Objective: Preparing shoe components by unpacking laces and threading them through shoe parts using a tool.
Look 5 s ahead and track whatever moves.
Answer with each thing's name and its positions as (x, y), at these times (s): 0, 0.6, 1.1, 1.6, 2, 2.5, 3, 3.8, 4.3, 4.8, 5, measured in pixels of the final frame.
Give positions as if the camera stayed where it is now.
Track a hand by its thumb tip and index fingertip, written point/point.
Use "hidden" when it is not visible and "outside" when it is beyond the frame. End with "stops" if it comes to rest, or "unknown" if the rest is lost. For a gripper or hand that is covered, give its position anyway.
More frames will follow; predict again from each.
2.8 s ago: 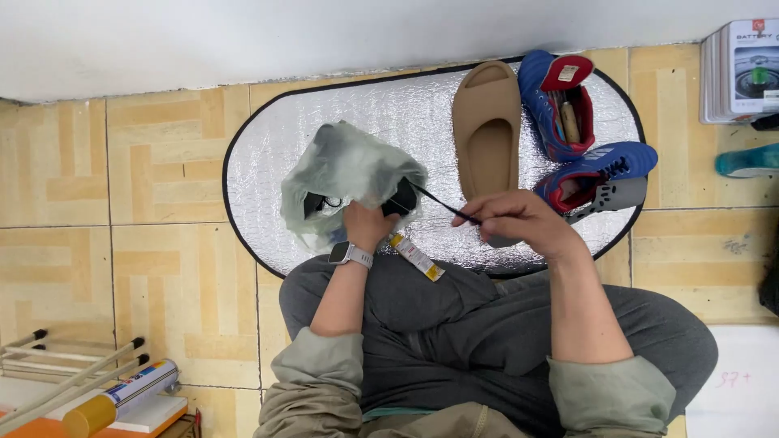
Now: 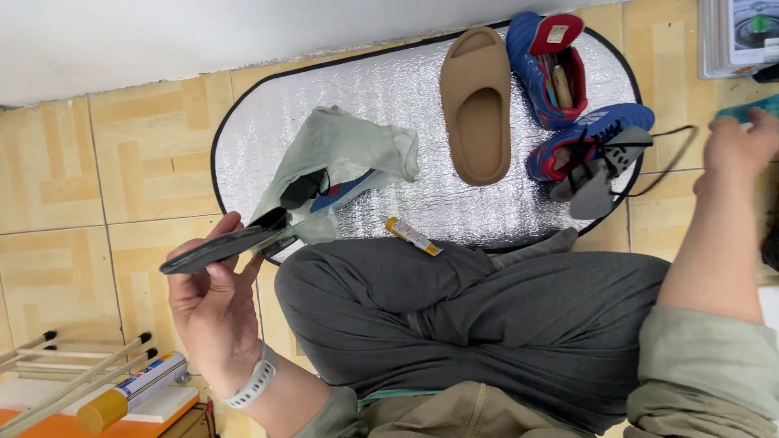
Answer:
translucent green plastic bag: (341, 164) (349, 168) (317, 145) stops
banded bundle of black sole pieces: (225, 247) (323, 156) (302, 153) stops
black shoelace: (667, 161) (611, 195) (611, 195) (611, 195) (611, 195) (574, 200) (527, 205) (503, 236) (473, 194) (506, 136) (502, 134)
blue sneaker with black laces: (589, 142) (602, 139) (590, 134) (595, 130) (581, 142) (619, 136) (556, 161) (408, 172) (432, 137) (434, 144) (434, 144)
grey perforated insoles laced together: (605, 170) (605, 170) (605, 170) (635, 155) (632, 167) outside (765, 266) (447, 213) (416, 156) (409, 176) (400, 121)
yellow and white glue tube: (413, 236) (413, 236) (420, 236) (425, 226) (393, 108) (394, 91) stops
left hand: (217, 263)/(203, 246) (308, 165)/(306, 166) (394, 240)/(412, 215) (399, 223)/(409, 220) (398, 154)/(376, 112) (497, 244)/(502, 231) (438, 170)/(468, 161) (349, 187)/(370, 195) (422, 196)/(418, 200) (377, 185)/(389, 176) (403, 169)/(397, 160)
right hand: (723, 125)/(751, 109) (594, 161)/(602, 131) (557, 165)/(565, 135) (580, 153)/(554, 148) (580, 172)/(562, 139) (623, 150)/(599, 126) (560, 189)/(531, 100) (473, 192)/(475, 156) (446, 156)/(442, 150) (556, 133)/(596, 73) (441, 211)/(445, 188)

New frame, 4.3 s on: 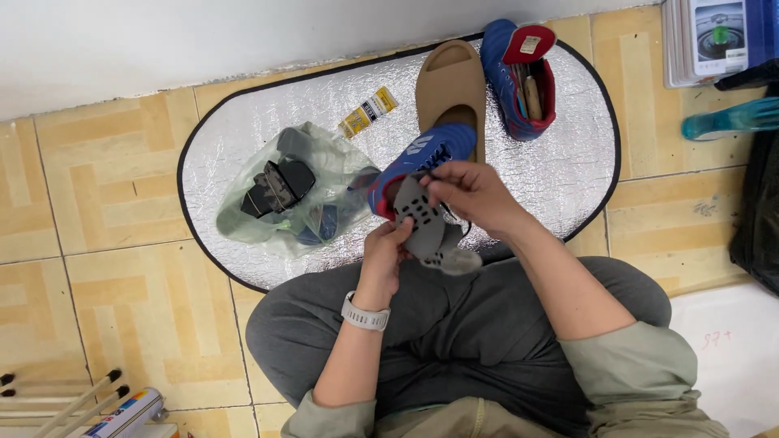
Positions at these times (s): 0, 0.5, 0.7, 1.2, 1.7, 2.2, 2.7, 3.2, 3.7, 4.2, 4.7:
black shoelace: (464, 225) (492, 166) stops
blue sneaker with black laces: (420, 164) (423, 173) (423, 173) (423, 173) (404, 195) (412, 193) (449, 185) stops
grey perforated insoles laced together: (426, 225) (409, 227) (405, 185) (375, 201) (335, 181) (361, 174) (386, 186) (403, 202) (407, 190) (425, 184) (426, 151)
left hand: (410, 219)/(406, 222) (365, 210)/(377, 201) (393, 198)/(385, 185) (350, 193)/(375, 211) (302, 189)/(286, 167) (352, 226)/(343, 224) (356, 197)/(356, 189) (388, 199)/(385, 193) (409, 226)/(391, 185) (400, 234)/(407, 215) (424, 226)/(443, 212)
right hand: (435, 186)/(431, 179) (538, 161)/(574, 106) (431, 239)/(433, 214) (407, 310)/(390, 321) (412, 219)/(414, 184) (397, 210)/(404, 193) (440, 214)/(438, 213) (398, 234)/(412, 197) (428, 195)/(428, 194) (452, 209)/(444, 200) (449, 218)/(440, 211)

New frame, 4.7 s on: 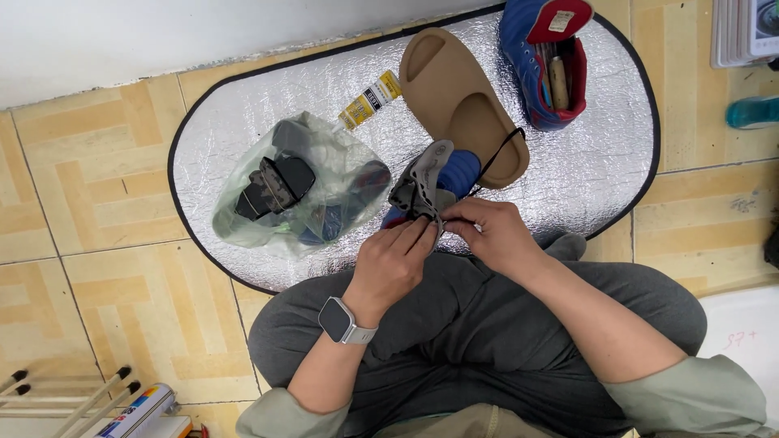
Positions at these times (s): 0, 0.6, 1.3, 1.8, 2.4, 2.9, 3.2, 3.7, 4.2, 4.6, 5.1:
grey perforated insoles laced together: (424, 189) (442, 208) (432, 187) (432, 181) (429, 183) (426, 187) (426, 189) (424, 187) (428, 197) stops
blue sneaker with raised red tongue: (544, 62) (544, 62) (534, 53) (537, 47) (535, 52) (536, 67) (529, 72) (521, 80) (532, 84) (528, 76) (528, 76)
metal tweezers: hidden hidden hidden hidden hidden hidden hidden hidden (555, 97) (487, 173) (443, 217)
left hand: (425, 235)/(444, 219) (425, 234)/(429, 236) (413, 216)/(411, 217) (415, 212)/(413, 211) (414, 213)/(413, 214) (409, 211)/(412, 219) (409, 214)/(412, 223) (409, 216)/(411, 226) (400, 213)/(406, 212) (413, 220)/(419, 210) (414, 222)/(421, 216)
right hand: (451, 221)/(441, 215) (433, 230)/(439, 234) (550, 58)/(551, 54) (556, 47)/(566, 51) (564, 59)/(566, 67) (546, 78)/(548, 70) (534, 86)/(543, 76) (536, 98)/(537, 84) (564, 82)/(572, 71) (500, 181)/(495, 158) (455, 219)/(454, 209)

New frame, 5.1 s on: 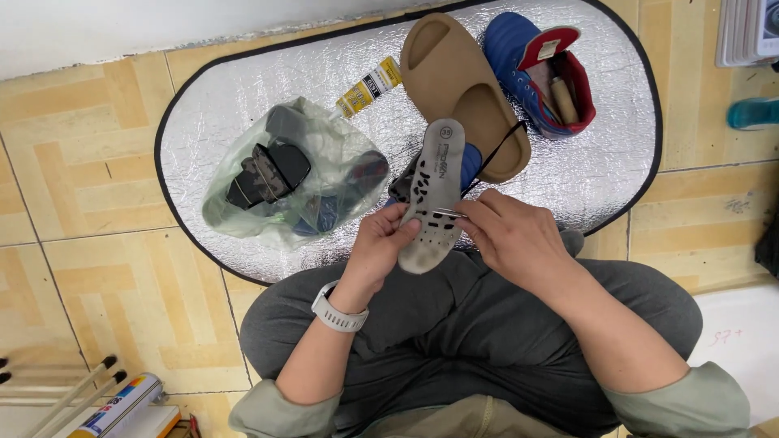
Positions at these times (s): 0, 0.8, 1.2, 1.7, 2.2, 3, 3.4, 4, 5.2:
grey perforated insoles laced together: (432, 195) (444, 194) (444, 195) (441, 191) (441, 200) (449, 209) (443, 209) (450, 209) (443, 206)
metal tweezers: (448, 214) (429, 219) (431, 216) (437, 214) (462, 192) (459, 184) (465, 204) (471, 185) (463, 180)
left hand: (417, 218)/(424, 211) (415, 218)/(430, 216) (410, 216)/(425, 217) (414, 212)/(427, 220) (413, 212)/(424, 218) (434, 221)/(425, 207) (414, 216)/(415, 195) (431, 219)/(426, 212) (426, 224)/(397, 196)
right hand: (460, 217)/(459, 207) (438, 222)/(443, 213) (437, 222)/(444, 213) (434, 215)/(435, 209) (448, 206)/(443, 198) (450, 201)/(445, 202) (445, 205)/(441, 206) (456, 198)/(446, 212) (451, 213)/(445, 200)

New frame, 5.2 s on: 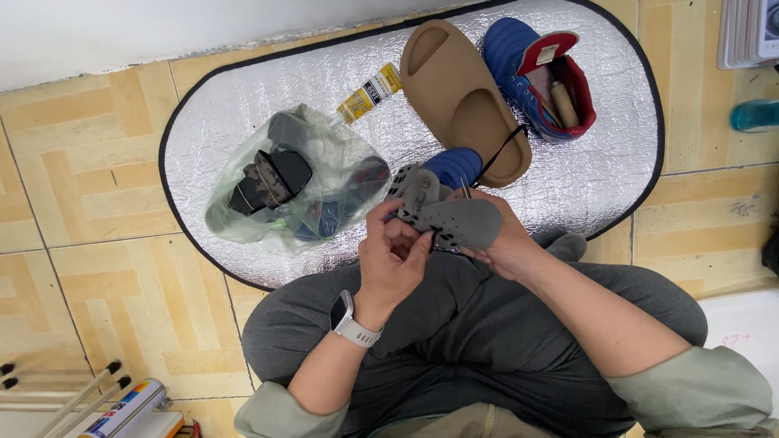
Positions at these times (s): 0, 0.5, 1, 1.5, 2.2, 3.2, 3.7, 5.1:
grey perforated insoles laced together: (446, 214) (396, 187) (403, 212) (416, 206) (437, 207) (418, 198) stops
metal tweezers: (465, 189) (464, 196) (438, 227) (473, 221) (481, 193) (438, 215) (430, 212) (426, 216)
left hand: (429, 233)/(399, 205) (395, 203)/(392, 199) (404, 213)/(409, 219) (420, 228)/(418, 213) (372, 212)/(410, 211) (414, 218)/(413, 202) (415, 218)/(416, 206) (410, 216)/(420, 220)
right hand: (453, 221)/(447, 209) (468, 206)/(459, 190) (432, 239)/(422, 195) (468, 234)/(455, 231) (459, 218)/(463, 177) (446, 225)/(451, 213) (444, 227)/(445, 213) (446, 225)/(440, 213)

